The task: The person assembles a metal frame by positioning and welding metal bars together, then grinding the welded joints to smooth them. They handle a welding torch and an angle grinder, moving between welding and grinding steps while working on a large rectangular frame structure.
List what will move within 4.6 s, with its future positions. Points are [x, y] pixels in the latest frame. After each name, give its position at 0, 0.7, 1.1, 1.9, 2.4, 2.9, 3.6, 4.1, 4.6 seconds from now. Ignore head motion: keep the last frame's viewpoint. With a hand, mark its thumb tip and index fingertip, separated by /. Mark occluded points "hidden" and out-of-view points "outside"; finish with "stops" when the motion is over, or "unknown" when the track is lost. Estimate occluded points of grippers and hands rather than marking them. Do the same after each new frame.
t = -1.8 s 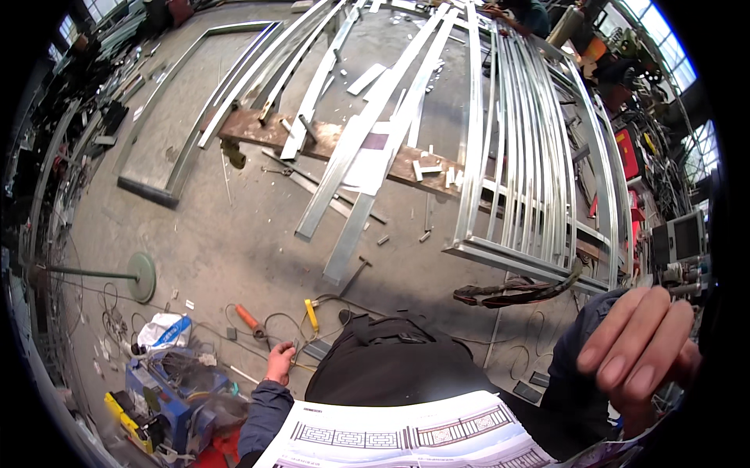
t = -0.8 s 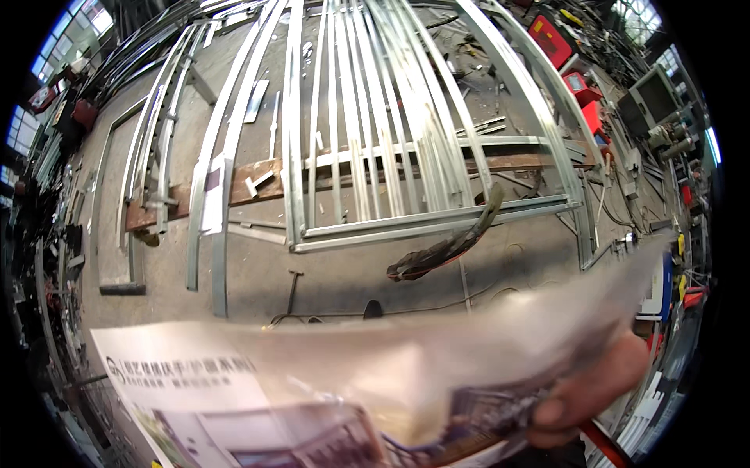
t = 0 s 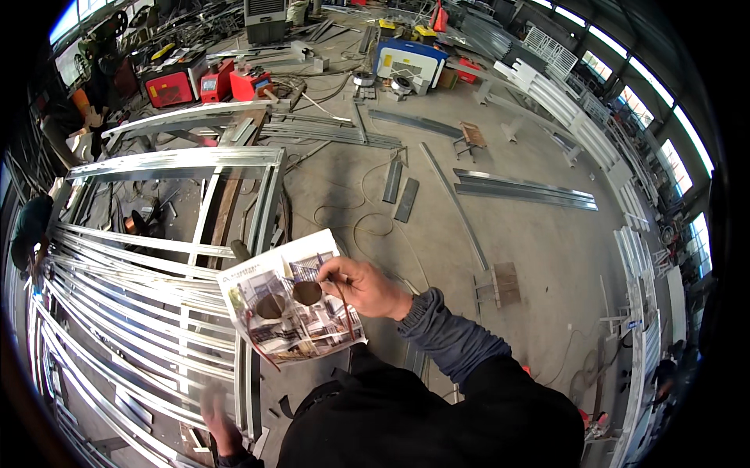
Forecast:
printed paper face shield with dark glasses: [291, 300] [423, 220] [428, 171] [421, 121] [390, 73] [397, 57] [378, 35] [392, 17] [407, 19]
left hand: [219, 395]/[218, 385] [403, 202]/[408, 204] [371, 131]/[371, 125] [364, 32]/[363, 40] [369, 14]/[367, 23] [347, 5]/[346, 13] [337, 11]/[341, 17] [327, 48]/[329, 50] [328, 55]/[328, 60]
right hand: [323, 288]/[321, 281] [451, 210]/[445, 207] [446, 155]/[446, 151] [439, 111]/[439, 112] [405, 65]/[405, 66] [412, 54]/[413, 55] [389, 39]/[390, 38] [403, 20]/[404, 20] [389, 55]/[389, 56]

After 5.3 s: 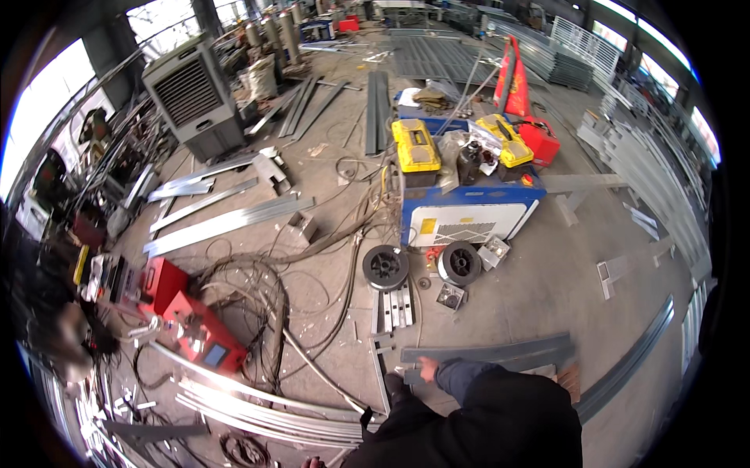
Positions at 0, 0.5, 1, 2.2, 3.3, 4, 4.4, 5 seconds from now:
left hand: [317, 460]/[318, 456] outside outside unknown
right hand: [419, 373]/[416, 359] [344, 437]/[330, 430] outside unknown

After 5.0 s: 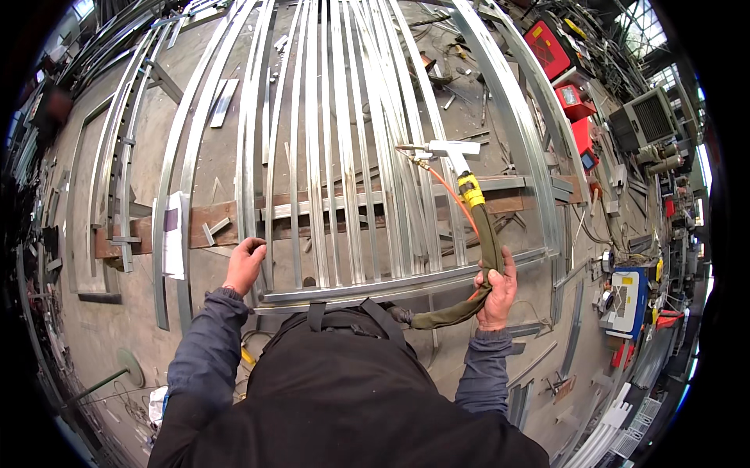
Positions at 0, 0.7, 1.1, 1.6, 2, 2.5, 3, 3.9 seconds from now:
welding torch with sleeved cable: [464, 178] [434, 181] stops
left hand: [265, 248]/[266, 247] [239, 233]/[234, 225] [257, 204]/[234, 190] [256, 205]/[238, 188] [256, 205]/[240, 189] [257, 206]/[244, 191] stops
right hand: [493, 272]/[504, 247] [474, 262]/[476, 242] [465, 262]/[471, 243] [448, 237]/[460, 234] [437, 216]/[454, 214] [439, 216]/[455, 212] [439, 216]/[455, 211] [440, 213]/[458, 204]

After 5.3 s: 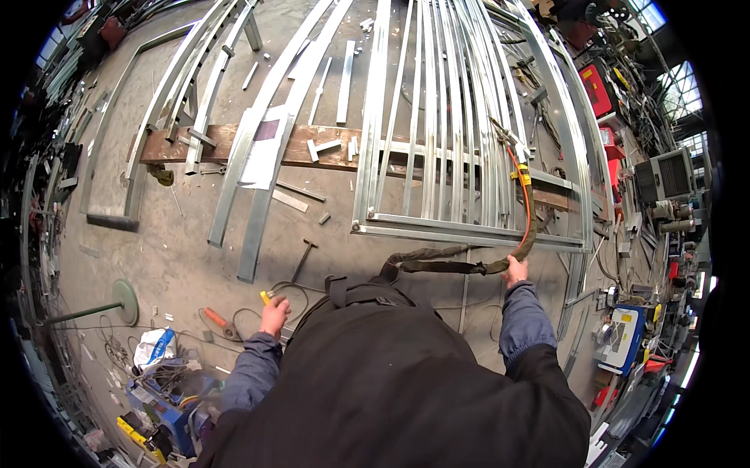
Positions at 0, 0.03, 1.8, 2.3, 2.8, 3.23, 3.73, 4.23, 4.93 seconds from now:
right hand: [509, 256]/[516, 255] [508, 257]/[517, 255] [451, 297]/[464, 290] [445, 293]/[456, 286] [449, 302]/[460, 296] [444, 304]/[454, 297] [440, 298]/[449, 290] [470, 275]/[477, 267] [481, 258]/[492, 253]

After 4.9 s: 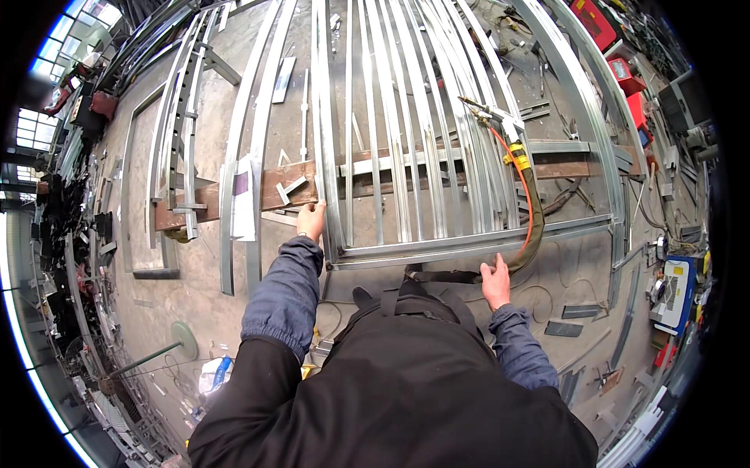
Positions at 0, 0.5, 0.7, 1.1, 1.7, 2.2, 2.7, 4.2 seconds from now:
orange angle grinder: [267, 340] [267, 340] [267, 340] [267, 340] [267, 340] [267, 340] [267, 340] [300, 402]
left hand: [323, 200]/[315, 205] [341, 203]/[322, 207] [343, 202]/[323, 205] [322, 209]/[319, 206] [330, 388]/[328, 383] [383, 423]/[382, 419] [307, 402]/[303, 400] [298, 397]/[304, 389]
right hand: [484, 265]/[498, 254] [491, 244]/[487, 255] [492, 244]/[488, 253] [497, 239]/[495, 249] [498, 230]/[493, 239] [510, 216]/[504, 225] [394, 344]/[401, 336] [326, 400]/[309, 382]

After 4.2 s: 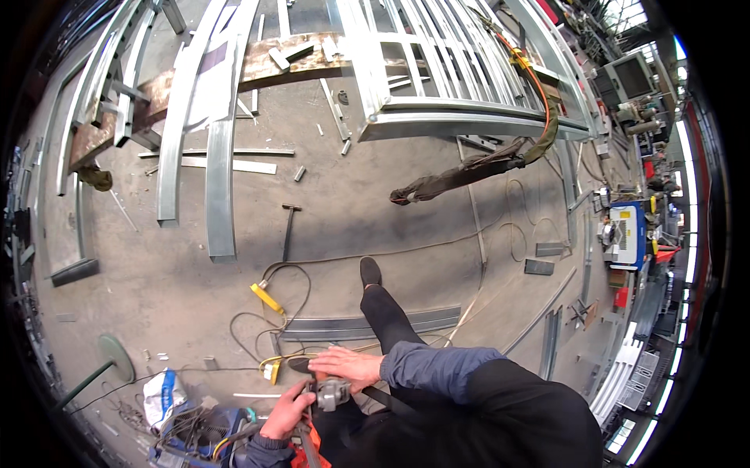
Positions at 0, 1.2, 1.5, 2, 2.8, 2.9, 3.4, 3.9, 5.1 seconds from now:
orange angle grinder: [319, 400] [365, 221] [316, 200] [316, 180] [311, 181] [312, 180] [308, 179] [299, 178] [302, 177]
left hand: [309, 394]/[311, 381] [321, 275]/[336, 237] [275, 235]/[279, 198] [272, 200]/[284, 168] [273, 198]/[282, 172] [275, 198]/[284, 171] [273, 196]/[284, 168] [264, 194]/[275, 165] [270, 191]/[284, 163]
right hand: [350, 386]/[318, 365] [366, 205]/[360, 210] [317, 186]/[313, 190] [322, 165]/[317, 170] [316, 165]/[314, 169] [316, 164]/[314, 168] [313, 163]/[311, 168] [307, 161]/[305, 167] [314, 160]/[311, 165]

